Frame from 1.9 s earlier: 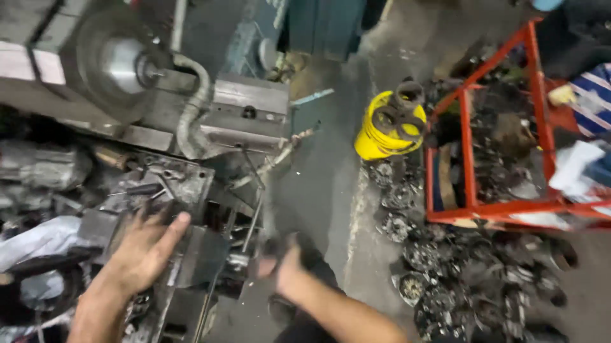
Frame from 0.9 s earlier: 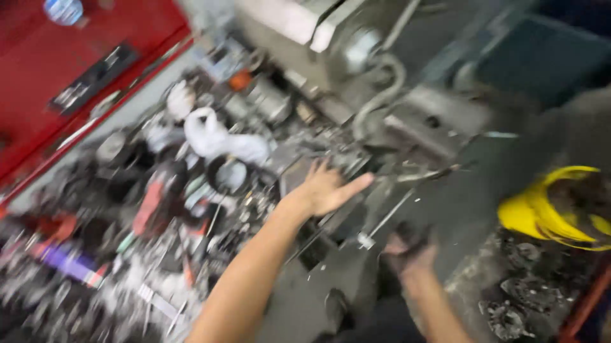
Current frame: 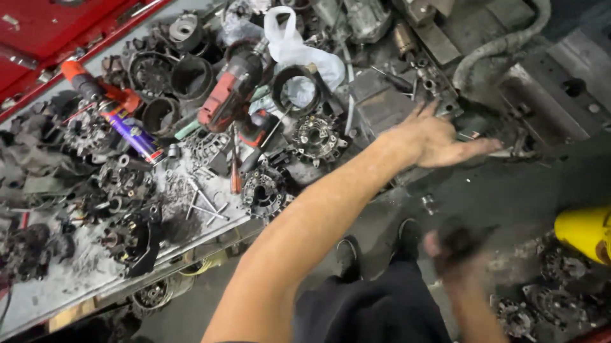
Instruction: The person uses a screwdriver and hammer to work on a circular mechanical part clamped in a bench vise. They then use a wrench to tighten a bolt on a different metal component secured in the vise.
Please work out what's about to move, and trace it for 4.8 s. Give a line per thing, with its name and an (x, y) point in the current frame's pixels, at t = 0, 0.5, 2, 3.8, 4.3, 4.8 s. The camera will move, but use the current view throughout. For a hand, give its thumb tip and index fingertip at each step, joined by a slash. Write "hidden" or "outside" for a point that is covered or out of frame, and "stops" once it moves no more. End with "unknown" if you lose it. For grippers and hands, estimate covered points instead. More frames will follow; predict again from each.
long red-handled screwdriver: (235, 165) (235, 165) (235, 165) (235, 165) (232, 172) (205, 182)
steel vise handle bar: (430, 203) (468, 187) (404, 218) hidden (434, 211) (434, 211)
sliding vise jaw: hidden hidden (459, 164) hidden (424, 187) (424, 187)
left hand: (495, 145)/(444, 162) (486, 148)/(446, 160) (493, 147)/(450, 159) (393, 186)/(386, 172) (231, 187)/(227, 195) (192, 201)/(183, 202)
right hand: (491, 222)/(452, 222) (440, 213)/(418, 222) (447, 232)/(437, 234) unknown

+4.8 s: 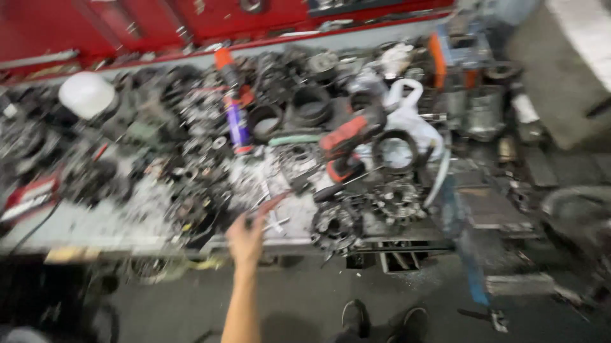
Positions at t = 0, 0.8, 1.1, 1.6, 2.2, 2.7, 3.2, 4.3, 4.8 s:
long red-handled screwdriver: (275, 202) (508, 218) (502, 233) (514, 234) (498, 235) (517, 241) (491, 237) (480, 241) (485, 247)
sliding vise jaw: (519, 285) (519, 285) (519, 285) (519, 285) (519, 285) (519, 285) (519, 285) (519, 285) (521, 310)
left hand: (264, 217)/(250, 213) (526, 162)/(521, 161) (509, 172)/(497, 170) (521, 179)/(508, 179) (522, 180)/(496, 174) (528, 170)/(531, 182) (480, 256)/(461, 246) outside outside/(463, 334)
right hand: (505, 329)/(498, 327) (536, 284)/(528, 263) (537, 284)/(520, 265) (542, 290)/(532, 285) (534, 300)/(529, 284) (581, 201)/(567, 187) (484, 197)/(500, 190) (489, 196)/(458, 190) (493, 220)/(487, 203)

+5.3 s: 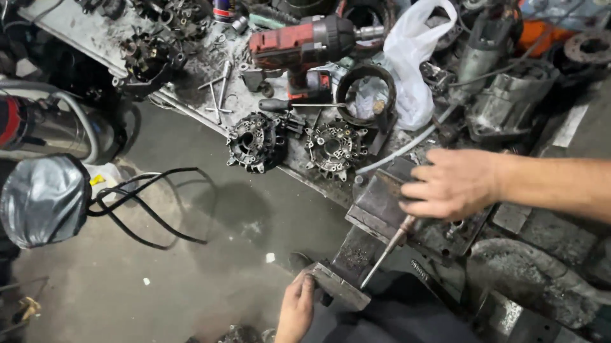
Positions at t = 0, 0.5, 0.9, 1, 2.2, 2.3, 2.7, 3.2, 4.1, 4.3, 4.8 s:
long red-handled screwdriver: (403, 232) (414, 229) (410, 217) (408, 220) (408, 322) (406, 321) (403, 315) (405, 318) (342, 268) (343, 269) (348, 274)
sliding vise jaw: (341, 286) (338, 283) (355, 278) stops
left hand: (311, 278)/(322, 271) (315, 274)/(321, 259) (288, 277)/(305, 273) (282, 279)/(300, 275) (306, 195)/(307, 199) (301, 196)/(304, 198) (289, 195)/(288, 201) (297, 201)/(298, 204) (363, 232)/(357, 235) (363, 230)/(355, 235) (365, 222)/(364, 225)
right hand: (419, 206)/(411, 196) (428, 229)/(436, 203) (420, 196)/(428, 191) (420, 201)/(430, 197) (397, 340)/(411, 328) (393, 336)/(412, 327) (394, 325)/(418, 319) (430, 313)/(396, 332) (337, 276)/(326, 272) (335, 279)/(325, 271) (333, 293)/(348, 304)

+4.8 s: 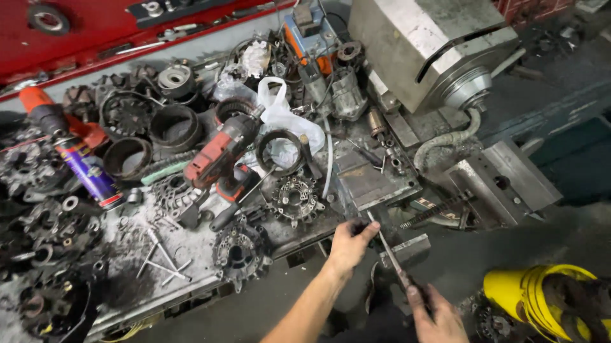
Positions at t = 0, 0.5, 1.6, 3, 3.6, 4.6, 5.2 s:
long red-handled screwdriver: (402, 274) (399, 276) (434, 178) (408, 200) (398, 208) (402, 201) (405, 202)
left hand: (375, 227)/(375, 231) (377, 230)/(376, 236) (359, 234)/(363, 236) (416, 137)/(397, 144) (384, 145)/(378, 150) (396, 139)/(389, 144) (415, 138)/(386, 145)
right hand: (413, 295)/(425, 292) (409, 279)/(411, 317) (428, 131)/(413, 134) (388, 156)/(380, 165) (409, 145)/(404, 153) (419, 159)/(419, 169) (394, 152)/(399, 166)

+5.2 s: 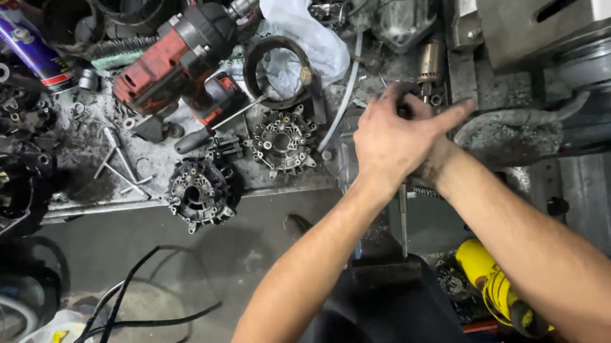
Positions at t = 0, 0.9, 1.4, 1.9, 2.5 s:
long red-handled screwdriver: (402, 189) (433, 182) (453, 177) (421, 183) (412, 187)
left hand: (457, 111)/(413, 101) (382, 294)/(373, 256) (397, 292)/(390, 254) (404, 296)/(397, 254) (439, 113)/(421, 119)

